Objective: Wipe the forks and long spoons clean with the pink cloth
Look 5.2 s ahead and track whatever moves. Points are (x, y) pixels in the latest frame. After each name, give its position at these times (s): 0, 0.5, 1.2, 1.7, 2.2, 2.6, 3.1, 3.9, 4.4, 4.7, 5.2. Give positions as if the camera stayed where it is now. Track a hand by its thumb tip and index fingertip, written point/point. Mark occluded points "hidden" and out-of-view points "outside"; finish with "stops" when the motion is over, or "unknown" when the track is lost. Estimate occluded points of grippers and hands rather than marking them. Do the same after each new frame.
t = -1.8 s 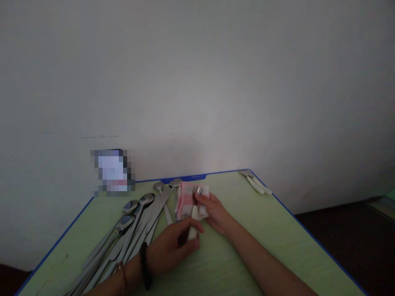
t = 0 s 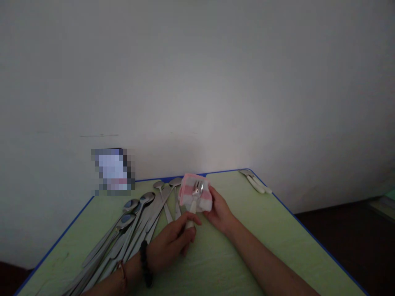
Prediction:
left hand: (197, 226)/(199, 225) (197, 234)/(199, 245) (197, 235)/(200, 243) (196, 228)/(201, 235) (196, 228)/(201, 235) (196, 229)/(201, 234) (195, 224)/(200, 222) (196, 227)/(202, 226) (196, 228)/(202, 227) (196, 228)/(201, 228) (197, 228)/(201, 230)
right hand: (205, 182)/(196, 185) (196, 192)/(193, 191) (196, 191)/(192, 190) (203, 184)/(191, 187) (203, 187)/(193, 188) (201, 189)/(192, 188) (212, 179)/(195, 180) (208, 180)/(191, 184) stops

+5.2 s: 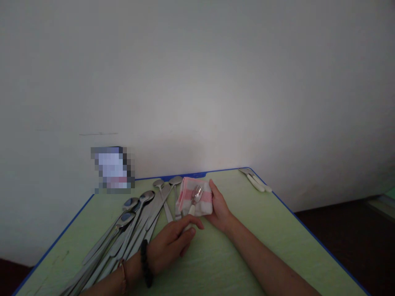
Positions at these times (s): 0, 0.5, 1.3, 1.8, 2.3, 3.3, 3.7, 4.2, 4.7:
small fork with white handle: (192, 210) (192, 210) (192, 210) (192, 210) (192, 210) (192, 210) (190, 207) (191, 208) (190, 219)
left hand: (197, 227)/(201, 229) (197, 227)/(202, 230) (196, 229)/(201, 231) (197, 228)/(201, 230) (197, 228)/(201, 231) (197, 228)/(202, 231) (194, 221)/(197, 218) (192, 230)/(198, 225) (196, 250)/(201, 249)
right hand: (208, 179)/(191, 184) (208, 179)/(191, 185) (208, 179)/(191, 186) (207, 179)/(191, 186) (207, 179)/(191, 185) (207, 179)/(191, 184) (218, 177)/(197, 180) (204, 181)/(194, 184) (192, 197)/(190, 193)

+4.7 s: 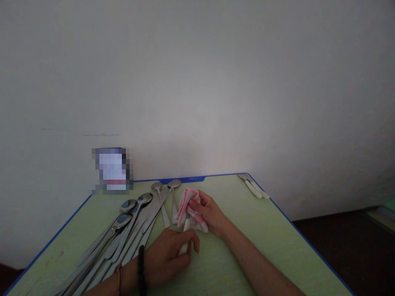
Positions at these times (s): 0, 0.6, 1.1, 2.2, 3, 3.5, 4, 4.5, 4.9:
small fork with white handle: (187, 223) (185, 213) (184, 220) (188, 217) (202, 219) (197, 215) (192, 208) stops
pink and white cloth: (191, 208) (195, 200) (189, 202) (194, 202) (199, 196) (200, 198) (191, 197) (194, 200) (195, 198)
left hand: (192, 255)/(197, 254) (190, 234)/(194, 229) (192, 241)/(191, 244) (191, 229)/(194, 219) (191, 227)/(197, 220) (192, 229)/(198, 214) (194, 228)/(200, 222) (189, 221)/(195, 216) (194, 229)/(197, 231)
right hand: (190, 200)/(188, 197) (204, 187)/(197, 190) (192, 200)/(190, 193) (193, 195)/(191, 194) (202, 188)/(200, 186) (203, 187)/(202, 188) (195, 195)/(195, 185) (202, 186)/(197, 187) (209, 182)/(193, 186)

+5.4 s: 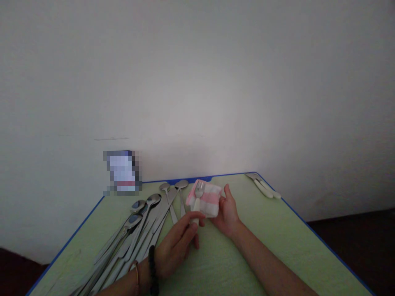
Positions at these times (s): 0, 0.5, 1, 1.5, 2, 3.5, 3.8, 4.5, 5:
small fork with white handle: (197, 206) (198, 215) (200, 221) (201, 217) (199, 221) (200, 221) (200, 219) (202, 211) (204, 211)
pink and white cloth: (204, 199) (198, 205) (203, 209) (205, 202) (203, 208) (203, 208) (203, 208) (202, 201) (207, 201)
left hand: (197, 222)/(203, 218) (202, 232)/(204, 242) (204, 240)/(208, 250) (204, 234)/(208, 237) (205, 239)/(206, 246) (206, 242)/(207, 250) (206, 243)/(207, 250) (200, 228)/(203, 216) (203, 224)/(199, 238)
right hand: (223, 183)/(202, 186) (202, 196)/(200, 195) (202, 192)/(199, 200) (213, 185)/(205, 188) (201, 194)/(199, 196) (203, 201)/(198, 197) (204, 202)/(198, 197) (204, 191)/(200, 191) (212, 184)/(205, 191)

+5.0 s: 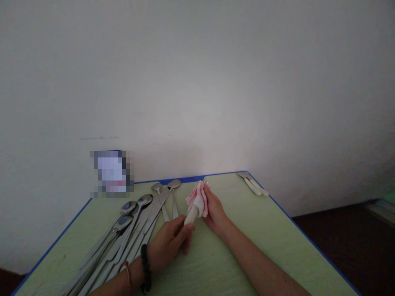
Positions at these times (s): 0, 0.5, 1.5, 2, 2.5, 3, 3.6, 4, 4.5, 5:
small fork with white handle: (195, 209) (194, 208) (191, 200) (190, 196) (190, 196) (189, 196) (193, 194) (190, 196) (190, 199) (192, 207)
pink and white cloth: (199, 199) (196, 204) (191, 209) (190, 208) (189, 211) (188, 211) (190, 207) (187, 209) (191, 204) (195, 201)
left hand: (194, 222)/(190, 236) (195, 225)/(188, 243) (192, 220)/(190, 235) (189, 218)/(189, 234) (191, 219)/(191, 234) (190, 217)/(190, 230) (187, 213)/(186, 233) (186, 211)/(188, 229) (187, 211)/(185, 234) (191, 219)/(184, 244)
right hand: (204, 183)/(197, 190) (196, 190)/(193, 196) (190, 198)/(187, 203) (188, 206)/(186, 203) (188, 208)/(186, 204) (187, 208)/(181, 210) (193, 196)/(185, 198) (191, 200)/(181, 202) (195, 191)/(187, 196) (197, 188)/(191, 193)

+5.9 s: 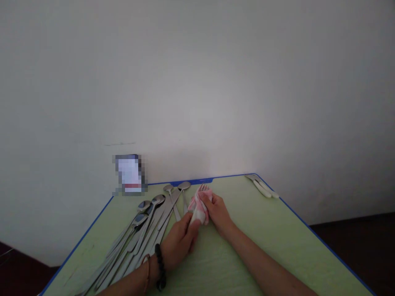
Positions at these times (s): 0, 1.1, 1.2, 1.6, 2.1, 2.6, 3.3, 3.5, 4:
pink and white cloth: (200, 206) (203, 198) (203, 194) (198, 198) (200, 201) stops
right hand: (201, 192)/(198, 199) (209, 186)/(203, 189) (211, 185)/(205, 188) (201, 196)/(198, 189) (201, 193)/(199, 194) (202, 197)/(202, 194) (202, 192)/(198, 193) (203, 200)/(198, 195) (200, 194)/(198, 196)

